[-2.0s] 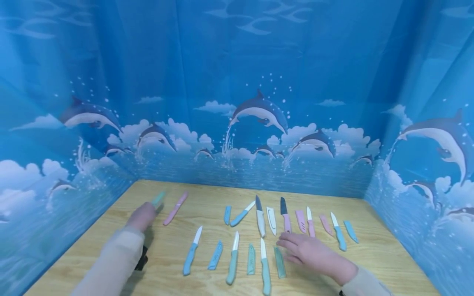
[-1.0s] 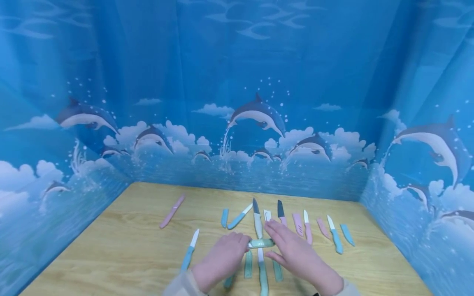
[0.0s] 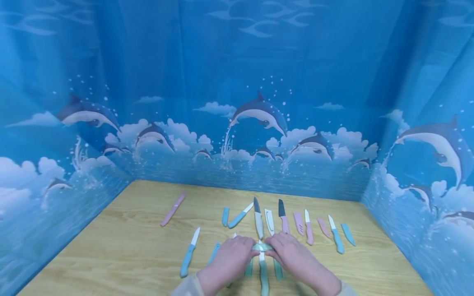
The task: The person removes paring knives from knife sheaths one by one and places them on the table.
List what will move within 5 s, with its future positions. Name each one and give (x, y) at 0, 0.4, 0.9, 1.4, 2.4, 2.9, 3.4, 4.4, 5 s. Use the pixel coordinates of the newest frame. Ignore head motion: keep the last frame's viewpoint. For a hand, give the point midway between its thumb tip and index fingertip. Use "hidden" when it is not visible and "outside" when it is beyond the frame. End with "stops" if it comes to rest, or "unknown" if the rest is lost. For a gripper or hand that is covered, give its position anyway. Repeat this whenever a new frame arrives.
green knife sheath: (265, 247) (265, 248) (266, 247) (268, 247) (271, 247) (272, 246) (273, 246) stops

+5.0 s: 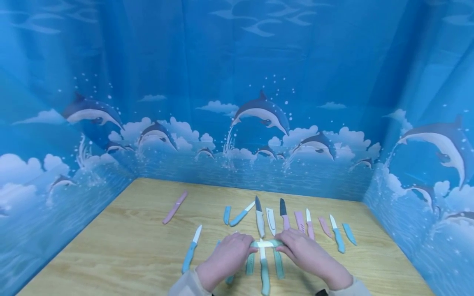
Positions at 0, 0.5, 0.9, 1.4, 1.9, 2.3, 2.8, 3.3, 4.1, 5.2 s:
green-handled paring knife: (255, 244) (255, 244) (250, 239) (257, 240) (285, 249) (292, 258) (298, 267) (295, 271) (294, 266) (294, 266)
green knife sheath: (278, 243) (279, 243) (288, 236) (298, 237) (309, 248) (315, 252) (318, 265) stops
left hand: (256, 250) (255, 250) (249, 245) (257, 248) (286, 260) (295, 265) (301, 267) (297, 267) (272, 234) (175, 200)
right hand: (274, 246) (275, 245) (285, 239) (296, 240) (308, 252) (314, 254) (312, 260) (314, 263) stops

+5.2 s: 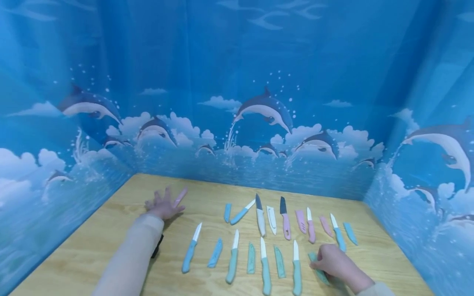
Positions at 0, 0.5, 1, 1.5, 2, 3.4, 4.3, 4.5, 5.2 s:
pink-handled paring knife: (175, 205) (175, 206) (177, 201) (190, 191) (236, 207) (263, 241) stops
pink knife sheath: (181, 196) (182, 197) (186, 195) (202, 183) (250, 203) (273, 241) stops
left hand: (175, 197) (176, 207) (172, 205) (193, 193) (232, 213) (264, 247) stops
right hand: (314, 265) (314, 266) (315, 261) (310, 226) (280, 213) (268, 244) stops

